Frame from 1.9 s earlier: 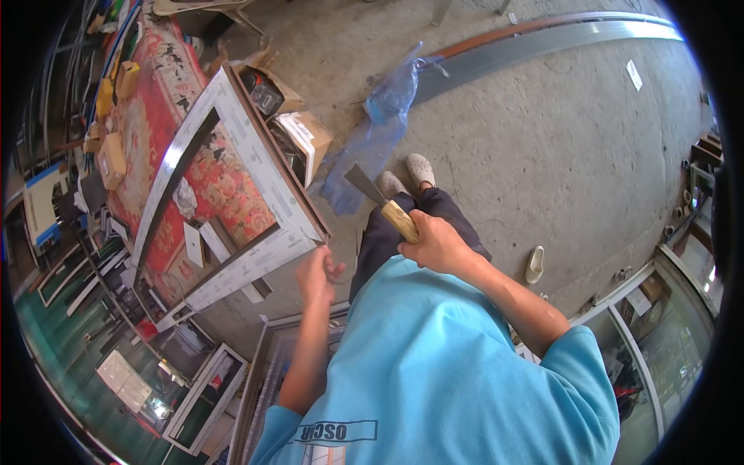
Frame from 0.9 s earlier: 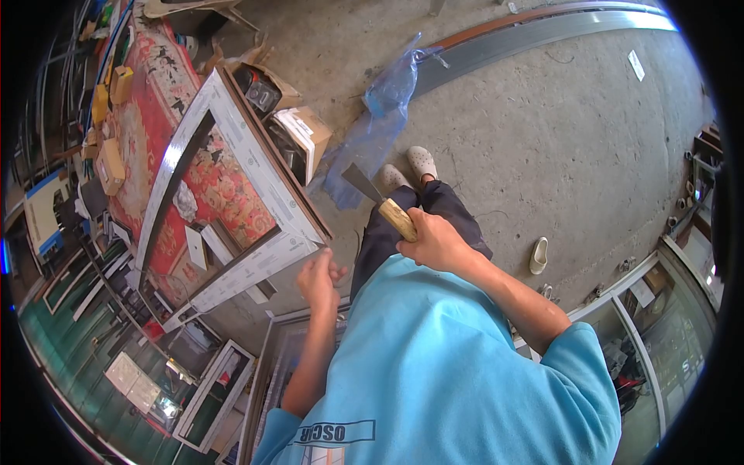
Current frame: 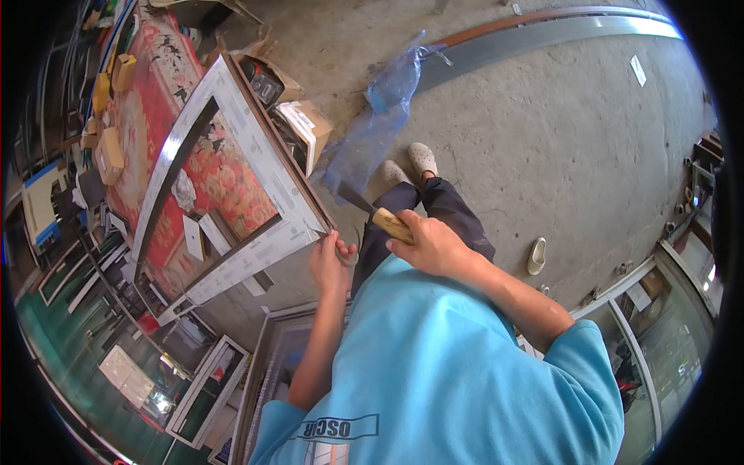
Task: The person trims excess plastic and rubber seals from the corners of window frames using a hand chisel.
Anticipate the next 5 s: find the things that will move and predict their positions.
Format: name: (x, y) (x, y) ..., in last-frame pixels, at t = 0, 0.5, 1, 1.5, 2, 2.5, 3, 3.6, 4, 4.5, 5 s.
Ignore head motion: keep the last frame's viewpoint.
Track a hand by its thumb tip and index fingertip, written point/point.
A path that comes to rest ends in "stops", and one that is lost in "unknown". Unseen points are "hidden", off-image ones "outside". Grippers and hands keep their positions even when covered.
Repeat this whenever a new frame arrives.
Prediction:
wooden-handled chisel: (374, 212) (356, 241) (353, 253) (338, 242) (345, 256) (338, 238) (342, 251) (320, 210) (298, 173) (303, 184) (263, 121)
long grey rubber seal strip: (349, 260) (357, 260) (350, 266) (281, 288) (281, 274) (283, 271) (282, 270) (282, 266) (283, 266) (285, 268) (346, 243)
left hand: (332, 232)/(336, 236) (333, 231)/(335, 231) (302, 229)/(328, 236) (305, 229)/(330, 232) (304, 229)/(328, 234) (305, 229)/(328, 233) (305, 230)/(330, 233) (306, 229)/(330, 222) (305, 229)/(329, 225) stops
right hand: (398, 248)/(404, 227) (384, 267)/(368, 237) (378, 280)/(365, 250) (359, 274)/(350, 238) (366, 286)/(356, 255) (358, 272)/(347, 240) (364, 283)/(352, 245) (334, 250)/(331, 206) (318, 212)/(310, 174) (324, 225)/(315, 181) (279, 157)/(272, 119)

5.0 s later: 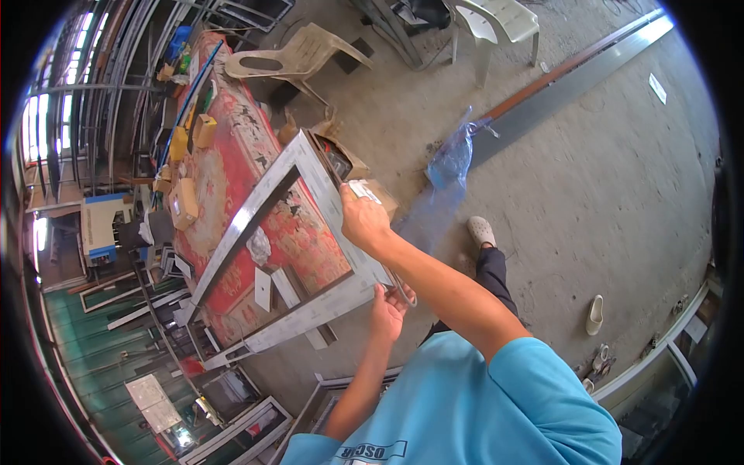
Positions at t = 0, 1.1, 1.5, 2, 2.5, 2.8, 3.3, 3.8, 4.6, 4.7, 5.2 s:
wooden-handled chisel: (342, 186) (406, 222) (421, 300) (389, 332) (375, 322) (374, 316) (372, 318) (402, 323) (403, 294) (403, 293) (411, 294)
long grey rubber seal strip: (409, 298) (361, 307) (273, 365) (277, 362) (281, 361) (277, 363) (277, 362) (268, 374) (288, 370) stops
left hand: (375, 285)/(394, 285) (393, 292)/(407, 288) (400, 287)/(410, 288) (403, 286)/(410, 286) (409, 284)/(414, 284) (402, 288)/(408, 296) (403, 285)/(407, 289) (375, 324)/(382, 321) (358, 259)/(343, 258) (362, 256)/(340, 250) (361, 255)/(348, 253)
right hand: (354, 217)/(349, 186) (411, 236)/(419, 238) (430, 320)/(437, 299) (403, 350)/(402, 335) (387, 337)/(390, 330) (386, 332)/(393, 325) (384, 332)/(389, 329) (409, 340)/(424, 331) (422, 311)/(410, 288) (425, 309)/(411, 287) (430, 312)/(420, 294)

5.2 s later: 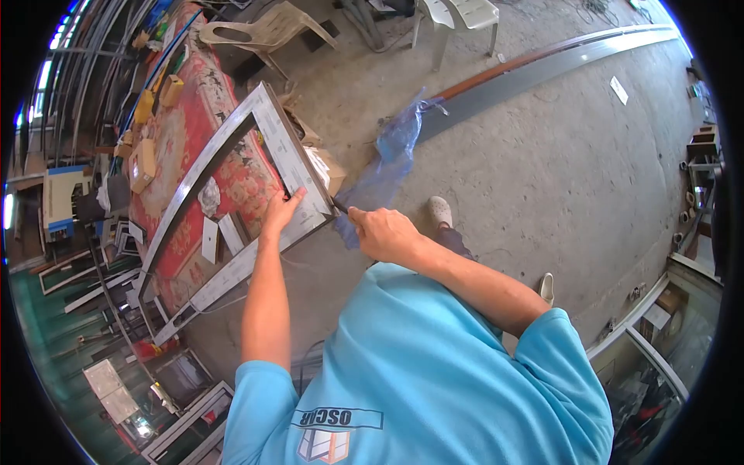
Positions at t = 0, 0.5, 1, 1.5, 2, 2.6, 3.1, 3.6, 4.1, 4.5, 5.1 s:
wooden-handled chisel: (346, 212) (346, 212) (340, 208) (338, 203) (353, 214) (354, 212) (344, 215) (336, 189) (341, 194) stops
left hand: (303, 189)/(292, 193) (303, 188)/(291, 193) (304, 188)/(295, 191) (304, 188)/(295, 191) (303, 189)/(291, 197) (303, 189)/(290, 203) (303, 189)/(293, 203) (296, 206)/(290, 204) (325, 260)/(338, 252) (307, 220)/(311, 218) (307, 225)/(312, 221)
right hand: (365, 229)/(356, 215) (367, 231)/(356, 218) (362, 234)/(353, 212) (360, 229)/(349, 203) (371, 237)/(367, 228) (373, 233)/(368, 224) (361, 219)/(369, 221) (333, 189)/(342, 190) (343, 187)/(342, 182) (361, 195)/(342, 186) (354, 196)/(338, 188)

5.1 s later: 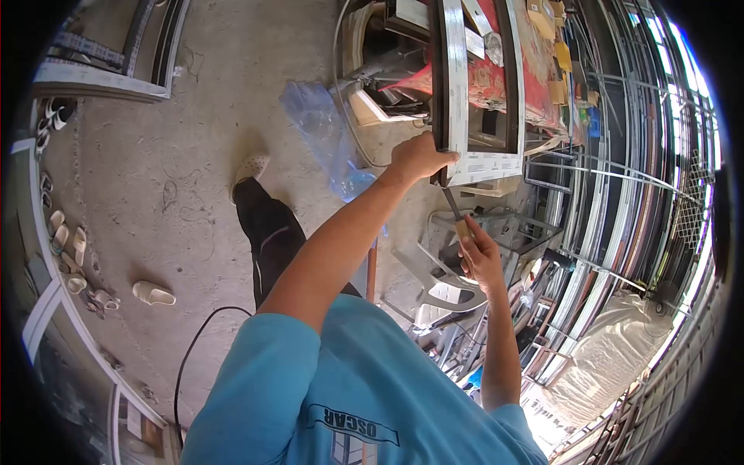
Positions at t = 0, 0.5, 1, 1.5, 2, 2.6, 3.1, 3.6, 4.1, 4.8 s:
wooden-handled chisel: (458, 217) (464, 214) (460, 216) (459, 217) (464, 212) (469, 212) (402, 295) (354, 185) outside hidden
long grey rubber seal strip: (336, 76) (336, 76) (336, 76) (336, 76) (336, 76) (336, 76) (358, 41) outside outside outside
left hand: (456, 159)/(438, 148) (456, 159)/(441, 151) (457, 159)/(441, 152) (455, 161)/(441, 152) (458, 160)/(440, 151) (456, 161)/(443, 153) (358, 200)/(342, 213) (144, 145)/(168, 164) (233, 3)/(236, 45) outside
right hand: (463, 238)/(466, 217) (469, 238)/(468, 218) (464, 240)/(466, 218) (463, 239)/(466, 217) (469, 236)/(471, 209) (475, 234)/(475, 207) (402, 311)/(410, 293) (359, 218)/(365, 181) outside outside

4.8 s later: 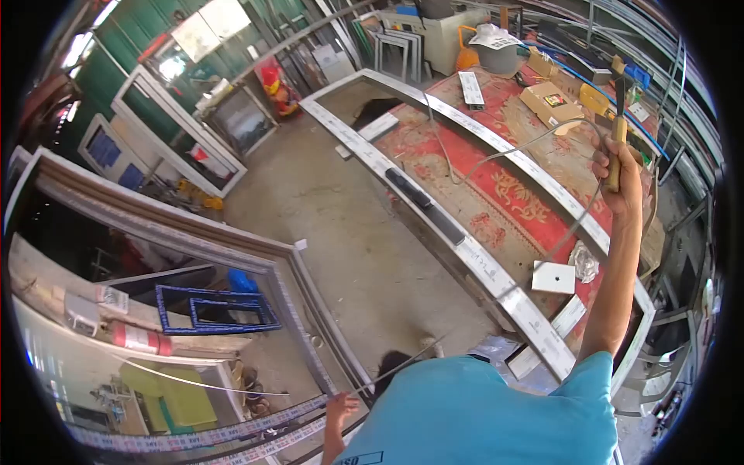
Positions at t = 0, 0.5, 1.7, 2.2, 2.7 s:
wooden-handled chisel: (620, 126) outside hidden hidden hidden
long grey rubber seal strip: (570, 232) (544, 117) (544, 150) (497, 118) (497, 118)
left hand: (343, 392)/(351, 395) (330, 291)/(332, 298) (342, 202)/(343, 214) (300, 250)/(300, 263) (265, 287)/(269, 297)
right hand: (610, 143)/(603, 136) outside (506, 220)/(514, 228) (562, 139)/(560, 139) (391, 294)/(393, 303)

